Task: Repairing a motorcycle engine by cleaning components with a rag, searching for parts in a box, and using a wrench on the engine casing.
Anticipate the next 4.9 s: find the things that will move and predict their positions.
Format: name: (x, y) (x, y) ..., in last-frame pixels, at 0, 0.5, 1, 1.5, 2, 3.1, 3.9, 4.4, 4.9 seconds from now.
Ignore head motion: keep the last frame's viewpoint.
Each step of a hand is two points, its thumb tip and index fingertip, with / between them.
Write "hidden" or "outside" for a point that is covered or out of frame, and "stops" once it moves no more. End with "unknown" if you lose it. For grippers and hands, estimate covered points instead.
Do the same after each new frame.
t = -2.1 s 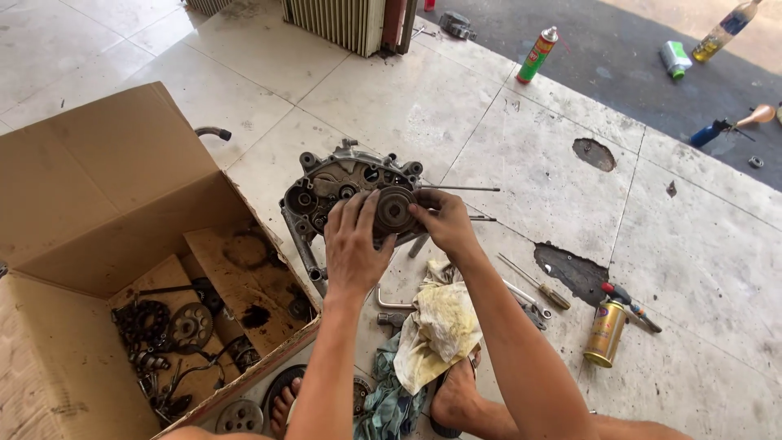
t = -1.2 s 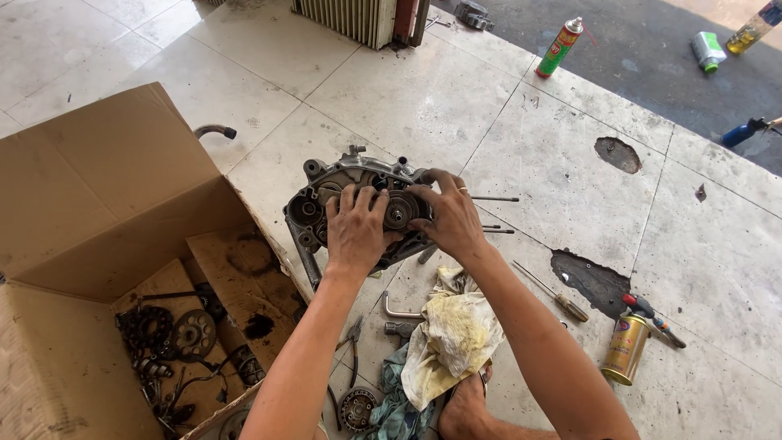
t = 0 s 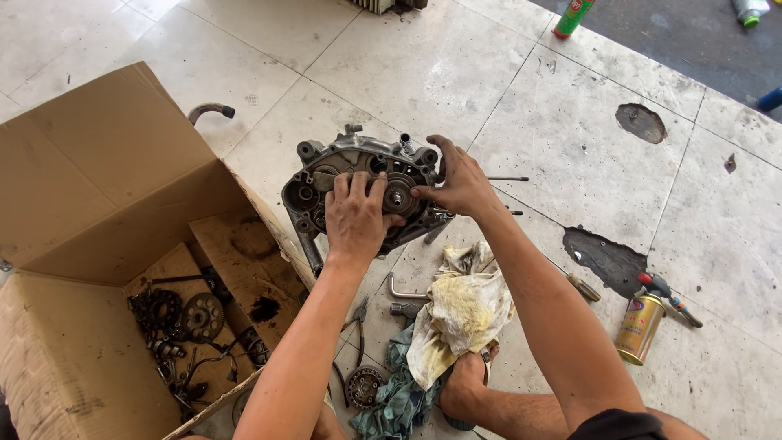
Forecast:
yellowish white rag: (459, 318) (459, 318) (457, 319) (409, 331) (378, 369) stops
oil-stained cardboard flap: (250, 271) (250, 271) (250, 271) (250, 271) (250, 271) (257, 273) (244, 252) (239, 253) (236, 253)
left hand: (397, 220)/(383, 179) (396, 219)/(386, 177) (386, 214)/(374, 175) (248, 325)/(243, 305) (161, 350)/(145, 339) (249, 274)/(254, 247) (232, 279)/(265, 274) (253, 301)/(263, 275) (285, 323)/(292, 328)
right hand: (412, 195)/(431, 142) (423, 196)/(441, 146) (452, 304)/(478, 276) (420, 314)/(421, 323) (317, 334)/(315, 316) (286, 301)/(278, 294) (266, 316)/(251, 293) (287, 309)/(282, 298) (282, 312)/(283, 302)

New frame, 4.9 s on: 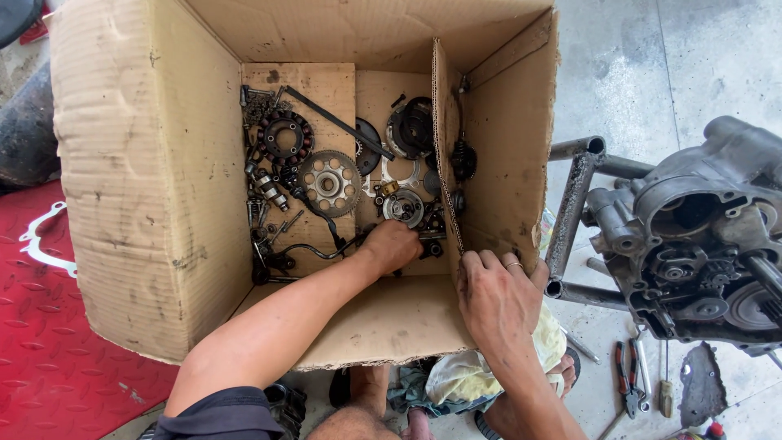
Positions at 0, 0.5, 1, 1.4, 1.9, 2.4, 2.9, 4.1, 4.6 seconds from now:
yellowish white rag: (477, 373) (477, 373) (477, 373) (477, 373) (477, 373) (477, 373) (477, 373) (489, 368) (533, 420)
oil-stained cardboard flap: (445, 159) (445, 160) (444, 162) (443, 166) (443, 164) (445, 164) (442, 158) (434, 181) (434, 181)
left hand: (402, 242)/(403, 252) (380, 210)/(384, 205) (315, 182)/(320, 181) (372, 223)/(373, 226) (375, 214)/(368, 225) (328, 228)/(326, 204) (275, 260)/(273, 261) (510, 354)/(542, 319) (554, 373)/(585, 365)
right hand: (462, 283)/(470, 271) (459, 281)/(471, 272) (460, 284)/(469, 275) (459, 282)/(468, 275) (458, 278)/(472, 273) (456, 277)/(472, 272) (455, 284)/(466, 271) (523, 349)/(542, 336) (598, 408)/(591, 355)

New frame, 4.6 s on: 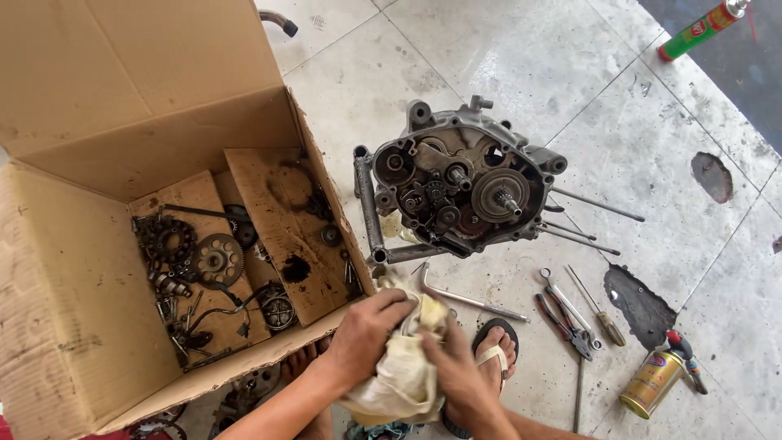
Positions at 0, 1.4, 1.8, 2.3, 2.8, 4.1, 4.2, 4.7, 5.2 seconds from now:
yellowish white rag: (401, 364) (459, 317) (469, 309) stops
oil-stained cardboard flap: (290, 232) (290, 232) (290, 232) (290, 232) (290, 232) (272, 213) (273, 212) (281, 212) (281, 211)
left hand: (396, 317)/(411, 298) (466, 194)/(466, 174) (448, 171)/(460, 171) (467, 203)/(479, 207) (431, 193)/(445, 183) (191, 306)/(187, 307) (183, 303)/(187, 304) (184, 313)/(186, 315) (195, 313)/(199, 293)
right hand: (437, 328)/(433, 294) (414, 354)/(401, 328) (396, 336)/(390, 314) (378, 325)/(376, 321) (329, 326)/(316, 316) (265, 261)/(280, 241) (275, 253)/(278, 238) (293, 235)/(290, 227) (294, 236)/(289, 229)

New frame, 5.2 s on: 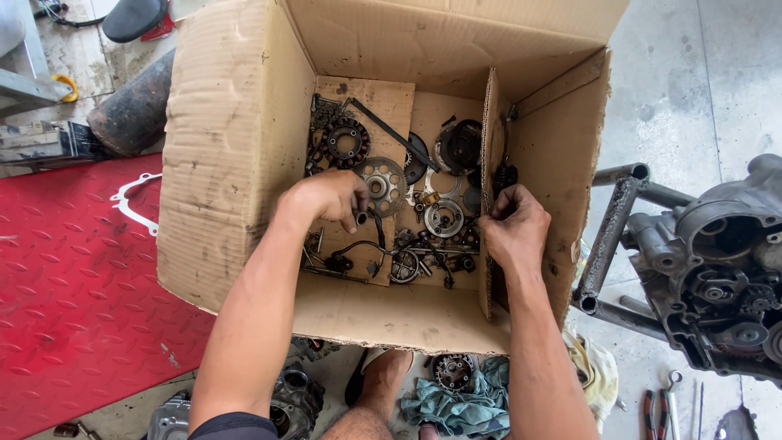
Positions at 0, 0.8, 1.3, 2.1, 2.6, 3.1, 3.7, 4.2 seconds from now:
large gear with holes: (379, 186) (383, 184) (396, 180) (334, 106) stops
oil-stained cardboard flap: (491, 186) (473, 196) (474, 190) (489, 194) (491, 196) (489, 192) (484, 187) (480, 187)
plain cardboard flap: (358, 180) (358, 180) (358, 180) (354, 185) (339, 158) (340, 165) (356, 177) (352, 184)
left hand: (353, 240)/(359, 218) (388, 201)/(393, 177) (410, 193)/(420, 191) (396, 228)/(392, 235) (338, 241)/(312, 246) (344, 238)/(327, 241) (351, 230)/(395, 209) (405, 257)/(405, 262)
right hand: (494, 223)/(498, 214) (433, 268)/(454, 260) (443, 250)/(457, 238) (487, 247)/(486, 228) (499, 241)/(497, 226) (489, 242)/(494, 223) (476, 241)/(485, 220) (462, 243)/(469, 227)

